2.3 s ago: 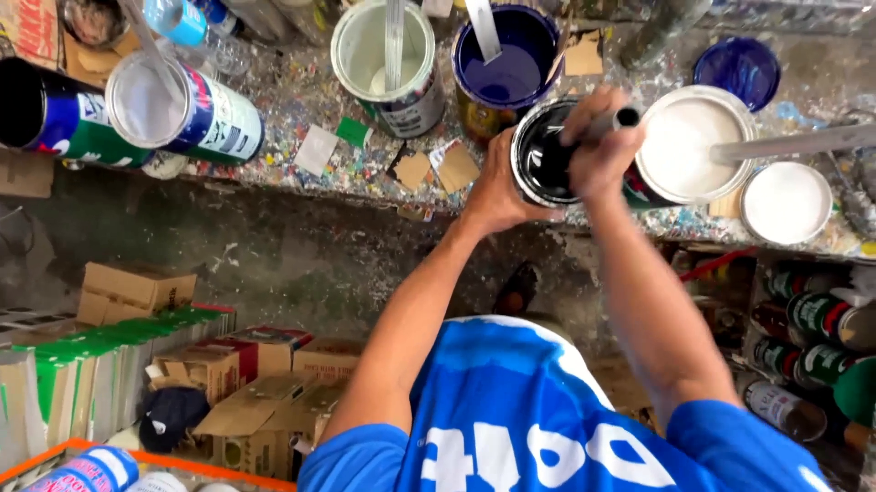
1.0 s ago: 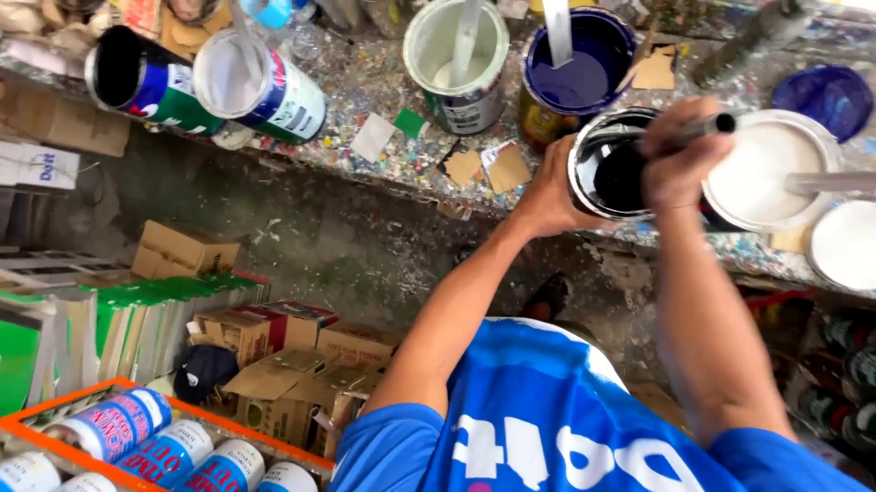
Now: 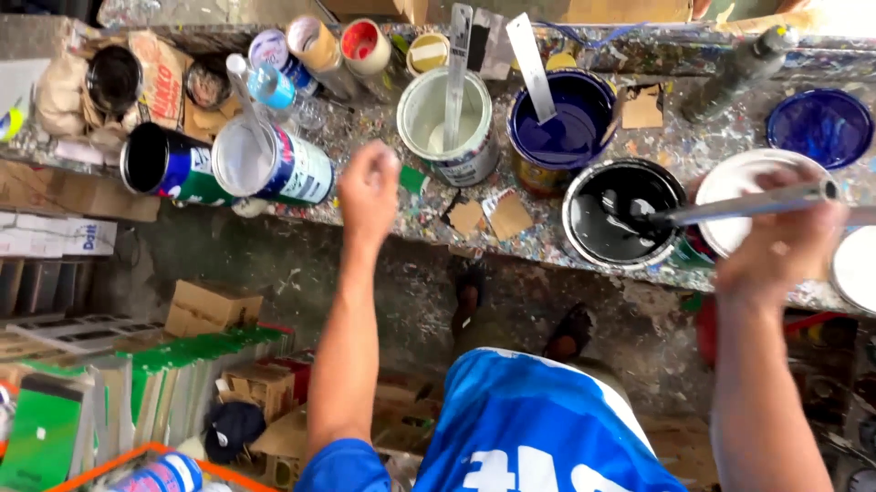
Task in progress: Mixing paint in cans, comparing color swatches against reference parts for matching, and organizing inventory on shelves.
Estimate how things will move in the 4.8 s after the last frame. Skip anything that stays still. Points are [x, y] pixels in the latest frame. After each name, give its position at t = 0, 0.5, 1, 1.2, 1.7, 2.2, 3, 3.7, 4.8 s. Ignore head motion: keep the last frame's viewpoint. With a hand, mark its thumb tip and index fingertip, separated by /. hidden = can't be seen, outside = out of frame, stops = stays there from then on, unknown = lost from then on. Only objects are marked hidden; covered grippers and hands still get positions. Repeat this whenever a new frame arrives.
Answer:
metal stirring pipe: [746, 205] [720, 214] stops
gray swatch card with black paint: [486, 44] [486, 44] [503, 13] outside [307, 123] [299, 236] [275, 219] [384, 236] [523, 246]
small green and white card scrap: [412, 179] [412, 179] [412, 179] [412, 179] [412, 179] [412, 179] [413, 178] [496, 278] hidden
left hand: [391, 161]/[392, 149] [511, 14]/[513, 2] [526, 29]/[520, 14] outside [309, 151]/[303, 128] [306, 253]/[297, 241] [288, 236]/[281, 229] [395, 247]/[393, 233] [507, 252]/[500, 233]

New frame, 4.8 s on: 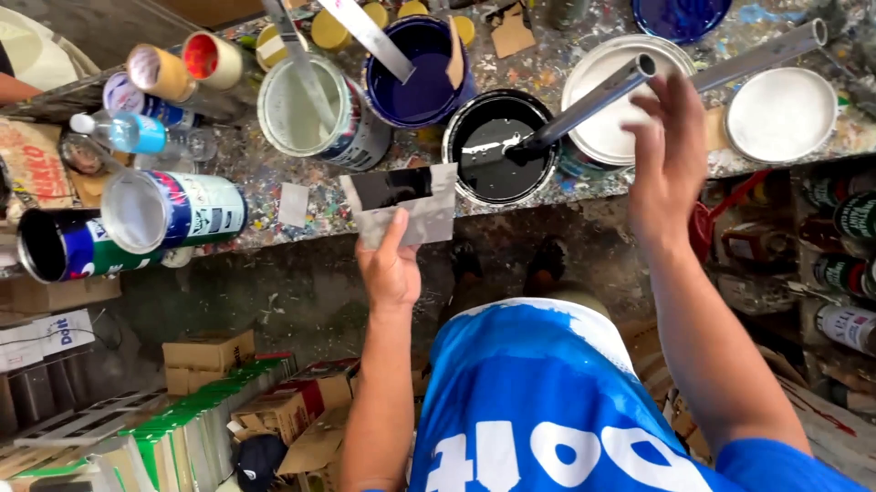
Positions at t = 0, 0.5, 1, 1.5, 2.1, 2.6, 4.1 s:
metal stirring pipe: [586, 107] [576, 78] [591, 105] [597, 114] [666, 149] [657, 150] [666, 157]
gray swatch card with black paint: [401, 205] [387, 199] [391, 191] [395, 186] [421, 167] [425, 170] [436, 172]
left hand: [403, 215]/[392, 199] [385, 209]/[383, 202] [394, 202]/[389, 198] [398, 197]/[393, 179] [424, 181]/[404, 165] [427, 182]/[417, 166] [452, 151]/[458, 136]
right hand: [648, 118]/[674, 71] [594, 65]/[558, 74] [620, 95]/[570, 112] [633, 100]/[573, 114] outside/[765, 156] [867, 210]/[749, 154] outside/[769, 144]

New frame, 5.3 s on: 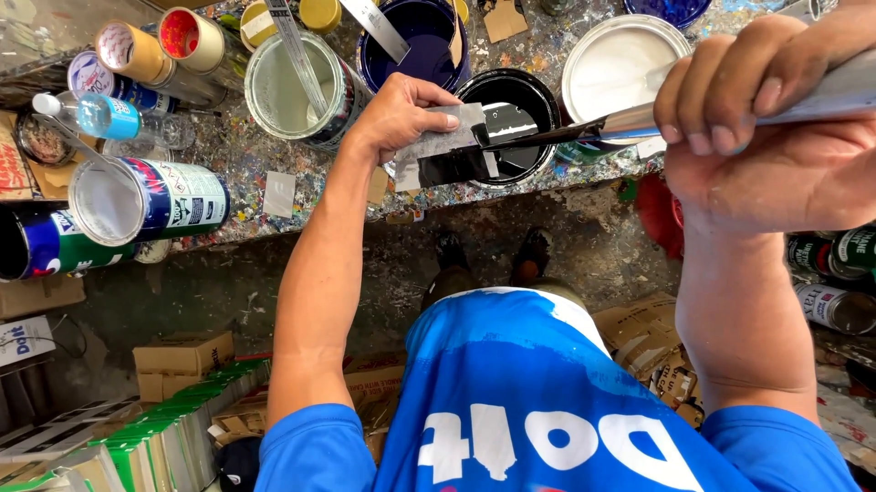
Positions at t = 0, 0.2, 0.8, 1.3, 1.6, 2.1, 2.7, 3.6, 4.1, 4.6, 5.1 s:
metal stirring pipe: [671, 116] [675, 108] [528, 68] stops
gray swatch card with black paint: [445, 148] [434, 146] [349, 191] [430, 224] [450, 227] [454, 227] [467, 229] [466, 233] stops
small green and white card scrap: [650, 146] [650, 146] [650, 146] [650, 146] [657, 144] [657, 141] [646, 153] [404, 215] [398, 219] [416, 216] [441, 209]
left hand: [459, 126]/[465, 110] [438, 126]/[446, 104] [334, 181]/[326, 156] [410, 218]/[401, 192] [434, 211]/[428, 192] [437, 211]/[434, 194] [461, 207]/[464, 192] [468, 211]/[472, 197] stops
right hand: outside/[773, 99] outside/[784, 91] [702, 132]/[703, 135] [628, 161]/[660, 143] [645, 169]/[675, 147] [647, 167]/[673, 142] [672, 208]/[685, 156] [570, 253]/[529, 223] [561, 257]/[512, 230] [556, 261]/[507, 229] [567, 260]/[524, 225]

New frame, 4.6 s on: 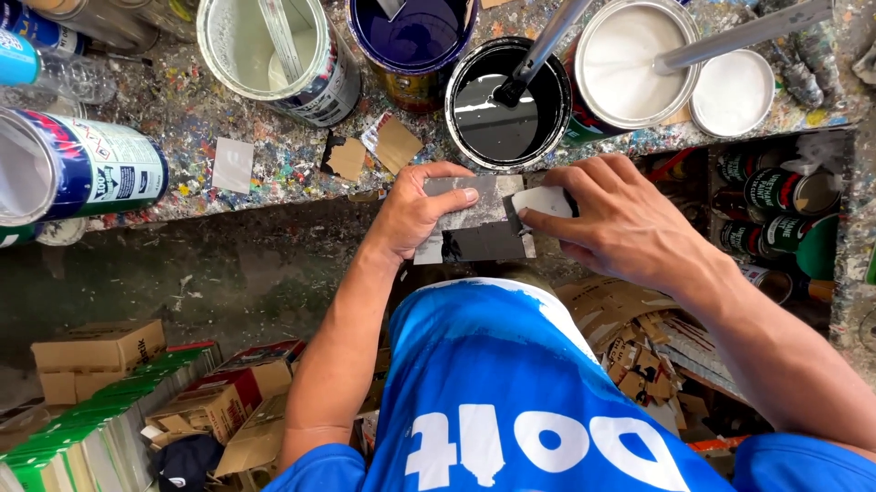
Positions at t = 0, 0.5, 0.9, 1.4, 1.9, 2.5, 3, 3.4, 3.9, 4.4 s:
gray swatch card with black paint: [472, 219] [468, 218] [467, 219] [463, 222] [460, 220] [462, 219] [459, 218] [461, 218] [457, 219] [448, 221]
small green and white card scrap: [541, 206] [553, 202] [550, 202] [553, 202] [563, 208] [527, 210] [535, 202] [527, 206] [539, 204] [554, 191]
left hand: [476, 194]/[480, 185] [471, 194]/[474, 180] [469, 195]/[470, 181] [467, 197]/[466, 184] [464, 197]/[463, 184] [466, 195]/[466, 184] [462, 194]/[463, 182] [462, 195]/[463, 179] [459, 195]/[459, 179] [448, 197]/[447, 180]
right hand: [566, 246]/[523, 213] [576, 245]/[537, 208] [565, 244]/[529, 210] [566, 244]/[532, 208] [571, 244]/[540, 216] [539, 251]/[502, 217] [545, 248]/[509, 209] [533, 247]/[499, 210] [545, 249]/[509, 209] [563, 236]/[530, 200]

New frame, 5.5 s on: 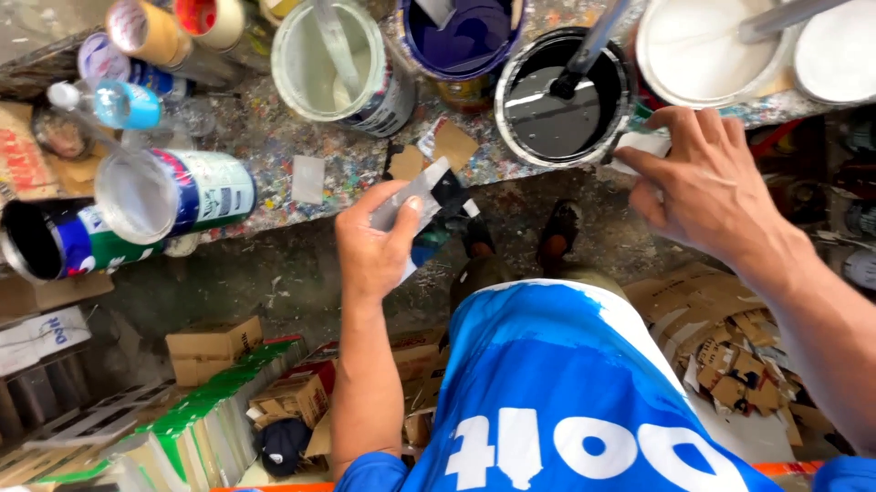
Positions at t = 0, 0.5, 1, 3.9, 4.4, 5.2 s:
gray swatch card with black paint: [424, 215] [401, 239] hidden outside outside outside
small green and white card scrap: [641, 148] [735, 136] hidden hidden hidden hidden
left hand: [412, 202]/[412, 189] [389, 231]/[382, 209] unknown
right hand: [637, 186]/[621, 150] [732, 148]/[765, 118] [713, 147]/[737, 120] [155, 314]/[166, 310] unknown

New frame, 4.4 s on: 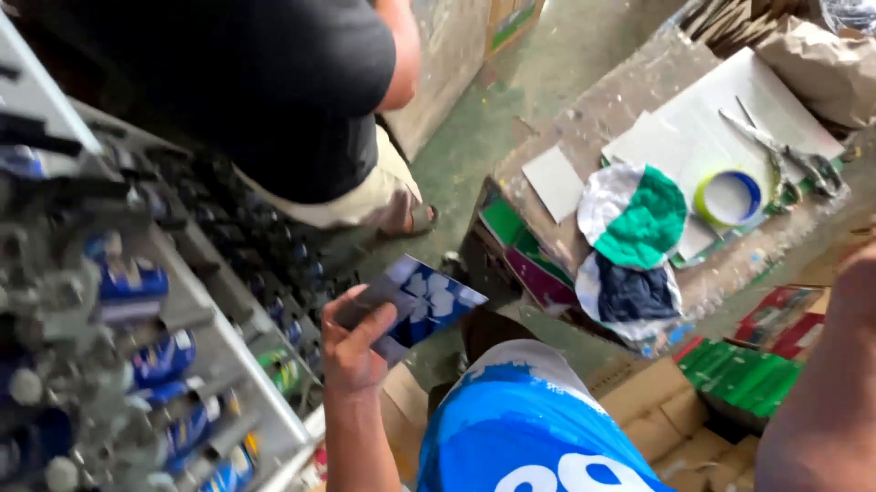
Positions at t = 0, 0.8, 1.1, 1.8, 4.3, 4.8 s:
gray swatch card with black paint: [411, 306] [154, 111] [155, 36] outside outside outside
left hand: [386, 314]/[391, 305] [139, 122]/[120, 104] [116, 32]/[118, 12] outside outside outside

